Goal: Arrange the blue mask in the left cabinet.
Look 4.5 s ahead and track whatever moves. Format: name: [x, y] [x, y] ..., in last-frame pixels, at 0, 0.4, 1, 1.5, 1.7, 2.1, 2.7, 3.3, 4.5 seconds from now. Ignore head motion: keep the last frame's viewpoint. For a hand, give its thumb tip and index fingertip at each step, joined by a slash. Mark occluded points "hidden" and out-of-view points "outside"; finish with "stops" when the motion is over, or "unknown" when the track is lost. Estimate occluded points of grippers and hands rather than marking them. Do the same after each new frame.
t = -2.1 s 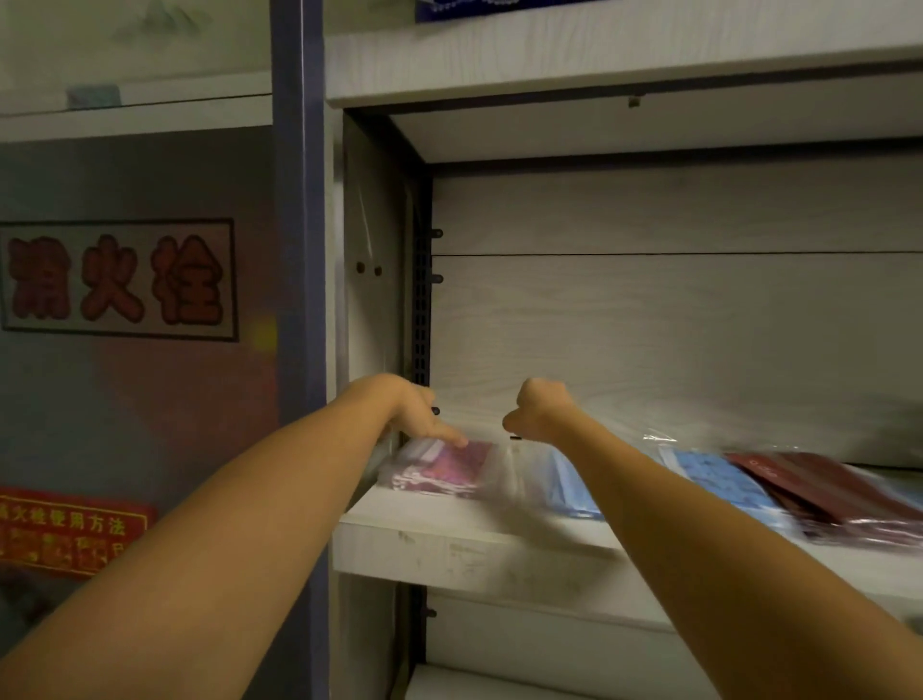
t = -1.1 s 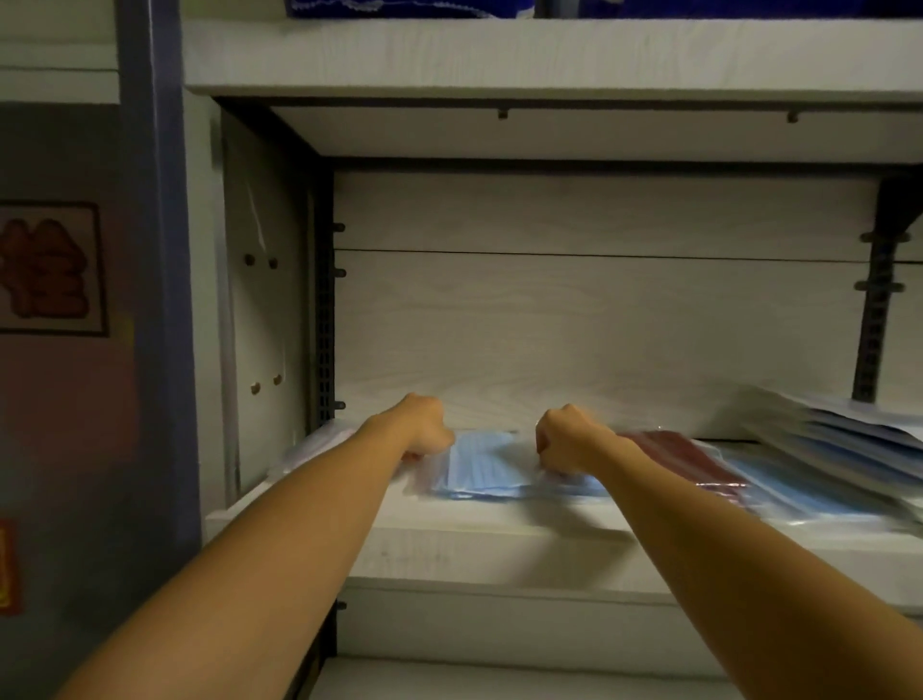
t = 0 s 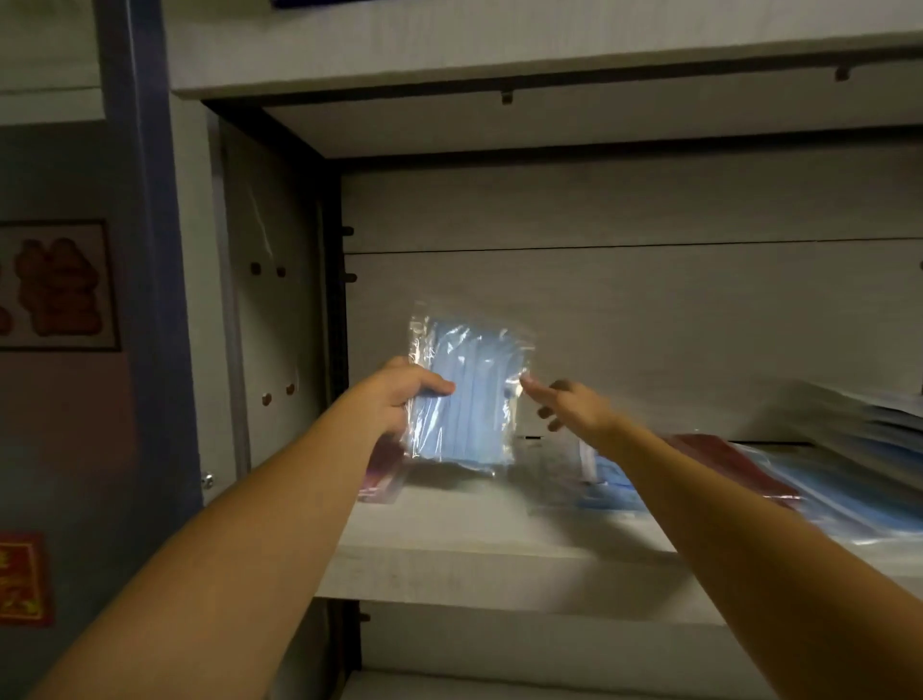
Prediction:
stack of plain light-blue mask packets: [466, 394] [479, 365] [480, 397] stops
left hand: [457, 395]/[429, 380] [478, 371]/[473, 355] [452, 358]/[459, 360] [460, 383]/[458, 366] [467, 381]/[462, 360] [466, 396]/[464, 374] [471, 387]/[468, 369] stops
right hand: [520, 377]/[532, 403] [489, 377]/[503, 360] [484, 392]/[495, 373] [476, 420]/[488, 392] [475, 415]/[492, 391] [474, 415]/[485, 390] [485, 407]/[492, 386] stops

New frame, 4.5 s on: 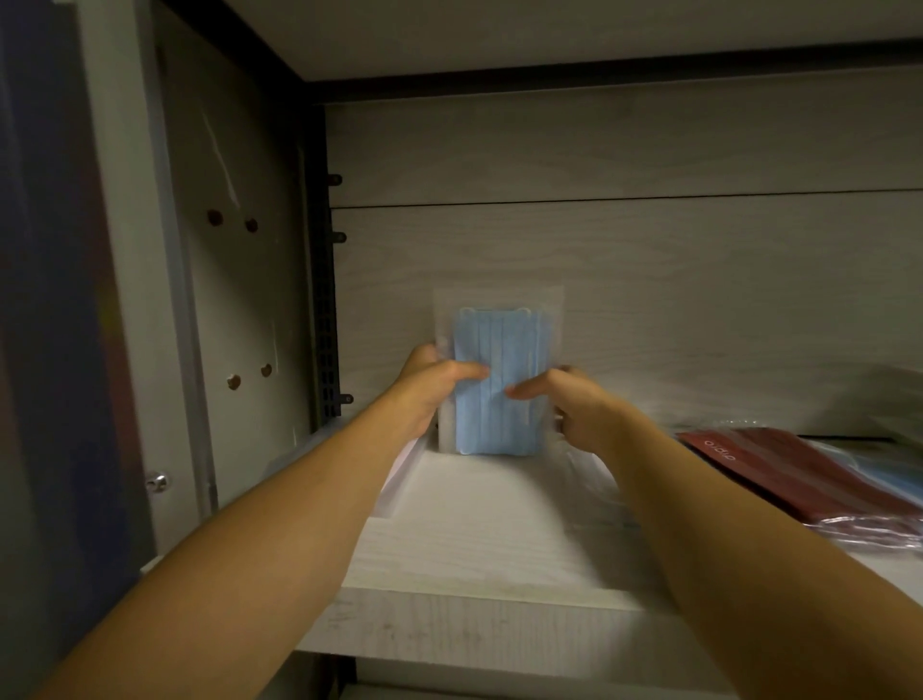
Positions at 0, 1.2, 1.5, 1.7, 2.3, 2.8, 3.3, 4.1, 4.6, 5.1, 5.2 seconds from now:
stack of plain light-blue mask packets: [499, 377] [463, 311] [496, 339] [507, 368] [503, 397] [508, 396] [512, 329] [482, 349] [490, 379] [481, 396] [478, 420]
left hand: [490, 376]/[484, 354] [462, 307]/[446, 320] [444, 326]/[437, 324] [430, 357]/[436, 337] [437, 392]/[435, 382] [440, 399]/[446, 380] [438, 309]/[438, 316] [471, 362]/[465, 341] [472, 382]/[470, 365] [462, 387]/[462, 375] [461, 411]/[464, 401]
right hand: [499, 395]/[516, 367] [478, 341]/[490, 333] [507, 358]/[523, 352] [524, 378]/[539, 366] [521, 404]/[527, 386] [530, 407]/[534, 380] [528, 355]/[536, 336] [509, 368]/[526, 347] [504, 390]/[512, 373] [505, 393]/[511, 384] [505, 416]/[505, 409]

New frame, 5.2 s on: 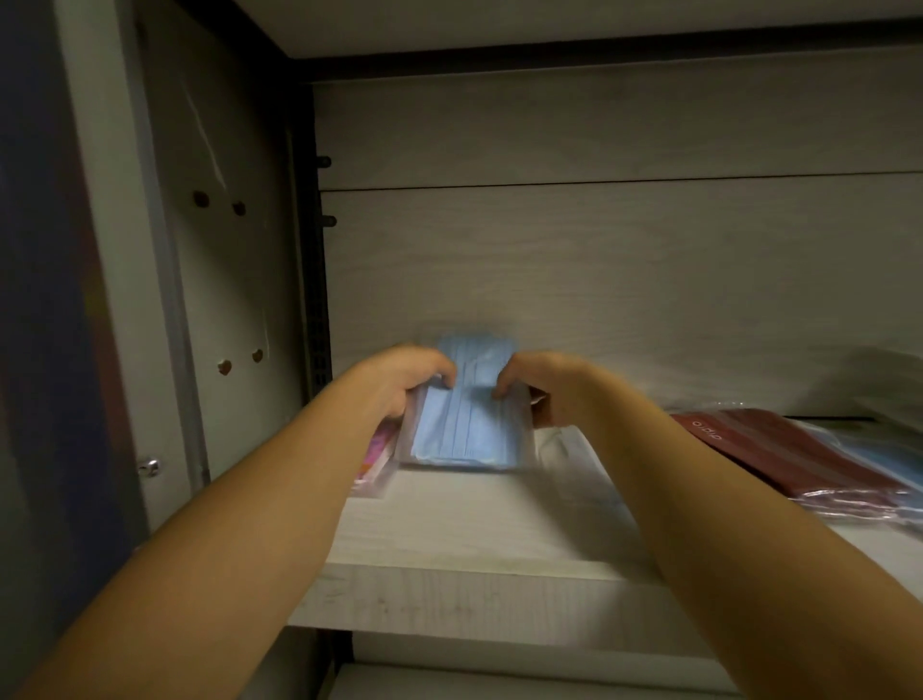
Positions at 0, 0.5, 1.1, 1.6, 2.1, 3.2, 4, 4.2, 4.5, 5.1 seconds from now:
stack of plain light-blue mask packets: [470, 403] [476, 455] [532, 465] stops
stack of patterned blue mask packets: [586, 465] [586, 465] [586, 465] [586, 465] [765, 484] [767, 433] [748, 471] [757, 453] [741, 394] [724, 324]
stack of dark red mask packets: [785, 459] [785, 459] [785, 459] [785, 459] [785, 459] [809, 466] [773, 464] [775, 465] [741, 467] [741, 467]
left hand: [453, 395]/[456, 385] [466, 440]/[448, 424] [460, 421]/[446, 402] [533, 401]/[527, 403] [622, 438]/[601, 439] [603, 411]/[600, 403] [630, 449]/[606, 437] [626, 433]/[614, 430] [620, 385]/[566, 309] [603, 325]/[585, 293]
right hand: [497, 399]/[497, 393] [503, 441]/[517, 442] [512, 419]/[535, 399] [650, 383]/[660, 389] [718, 428]/[745, 437] [800, 440]/[824, 445] [753, 436]/[775, 436] [749, 429]/[775, 433] [678, 353]/[681, 376] [636, 347]/[628, 317]

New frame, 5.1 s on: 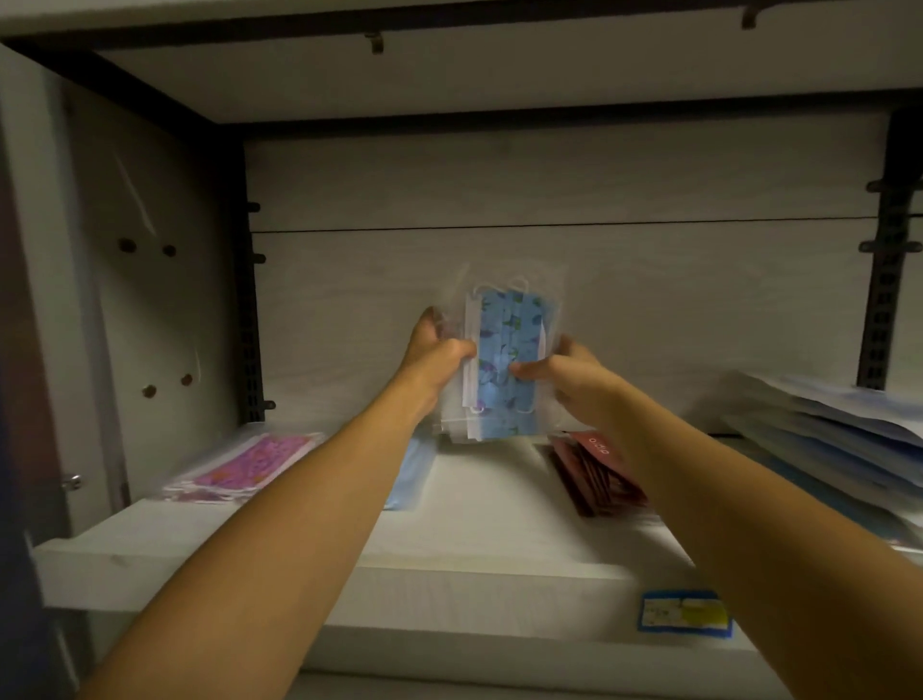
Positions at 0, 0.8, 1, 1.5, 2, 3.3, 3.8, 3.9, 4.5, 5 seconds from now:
stack of patterned blue mask packets: [503, 361] [493, 390] [500, 384] [502, 387] [504, 381] [506, 387] [510, 383] [510, 382] [511, 382] [501, 381]
left hand: [478, 354]/[462, 326] [469, 353]/[467, 350] [461, 331]/[468, 341] [448, 335]/[456, 344] [479, 357]/[478, 344] [455, 369]/[463, 361] [441, 350]/[455, 358] [448, 350]/[455, 355] [460, 338]/[463, 349] [484, 363]/[476, 344]
right hand: [510, 373]/[512, 346] [507, 395]/[514, 379] [514, 385]/[520, 371] [514, 390]/[518, 376] [502, 398]/[513, 375] [510, 403]/[526, 386] [518, 399]/[529, 388] [517, 399]/[529, 388] [520, 396]/[529, 386] [509, 395]/[515, 370]

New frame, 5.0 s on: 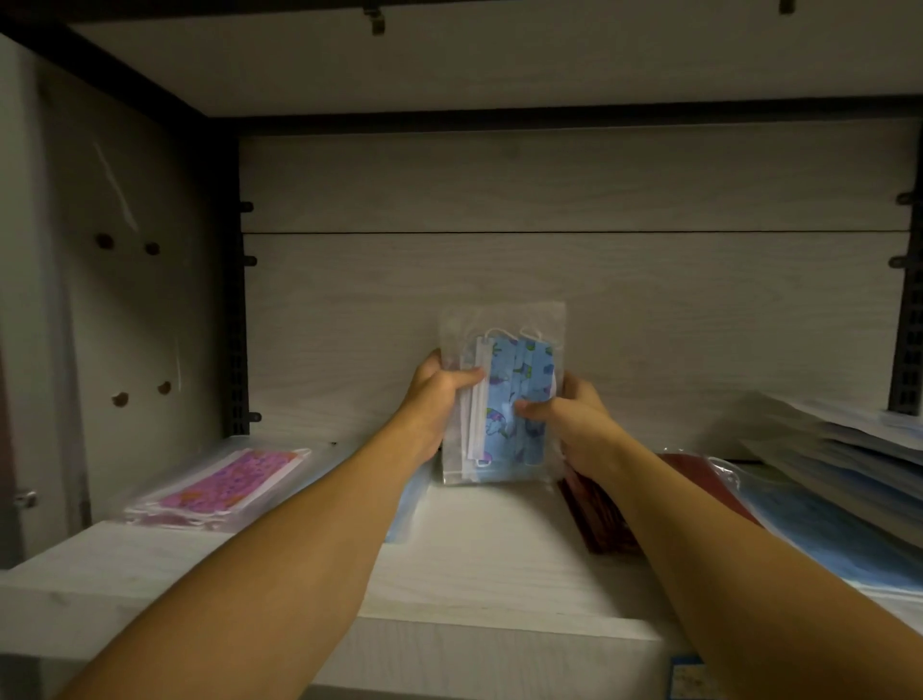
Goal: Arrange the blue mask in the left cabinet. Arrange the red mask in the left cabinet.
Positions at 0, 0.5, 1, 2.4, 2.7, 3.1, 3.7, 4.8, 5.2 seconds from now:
stack of patterned blue mask packets: [505, 397] [507, 404] [508, 398] [502, 401] [493, 427] [481, 500] [518, 504] stops
stack of dark red mask packets: [616, 509] [616, 509] [616, 509] [616, 509] [616, 509] [616, 509] [616, 509] [664, 504] [663, 508]
left hand: [486, 377]/[478, 356] [489, 391]/[482, 366] [490, 390]/[478, 359] [474, 402]/[478, 377] [460, 415]/[460, 408] [450, 481]/[439, 461] [459, 431]/[443, 411] [625, 467]/[588, 457] [649, 486]/[608, 475]
right hand: [513, 412]/[520, 386] [513, 425]/[518, 403] [510, 418]/[518, 396] [524, 415]/[528, 396] [513, 421]/[528, 418] [518, 491]/[529, 485] [528, 441]/[554, 422] [712, 495]/[723, 493] [701, 508]/[701, 494]

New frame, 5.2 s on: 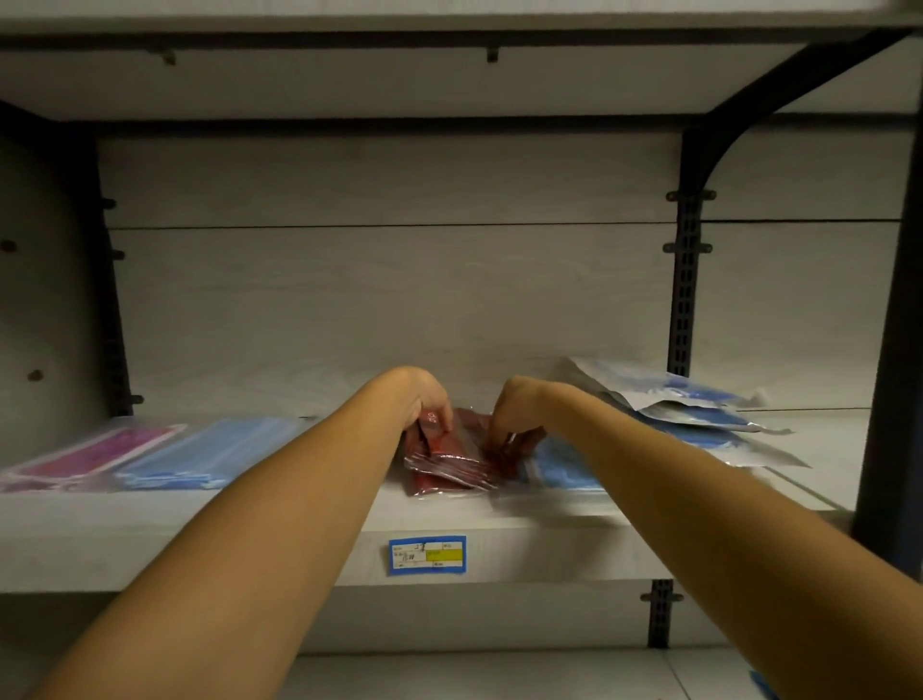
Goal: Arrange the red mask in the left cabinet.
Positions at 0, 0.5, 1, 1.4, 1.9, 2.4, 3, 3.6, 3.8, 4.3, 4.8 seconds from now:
stack of dark red mask packets: [460, 450] [455, 448] [408, 376] [361, 357] [344, 359] [416, 350] [429, 377] stops
left hand: [448, 434]/[430, 428] [457, 434]/[451, 447] [402, 373]/[402, 362] [358, 354]/[343, 338] [341, 356]/[323, 340] [411, 361]/[410, 336] [423, 366]/[412, 340] [433, 371]/[432, 349] [429, 372]/[428, 351] [426, 365]/[426, 351] [428, 369]/[423, 358]
right hand: [492, 449]/[501, 439] [493, 453]/[501, 444] [501, 386]/[494, 400] [445, 389]/[444, 422] [413, 382]/[403, 423] [424, 351]/[430, 336] [428, 386]/[437, 360] [442, 386]/[451, 357] [436, 386]/[444, 358] [445, 383]/[435, 366] [446, 384]/[436, 370]

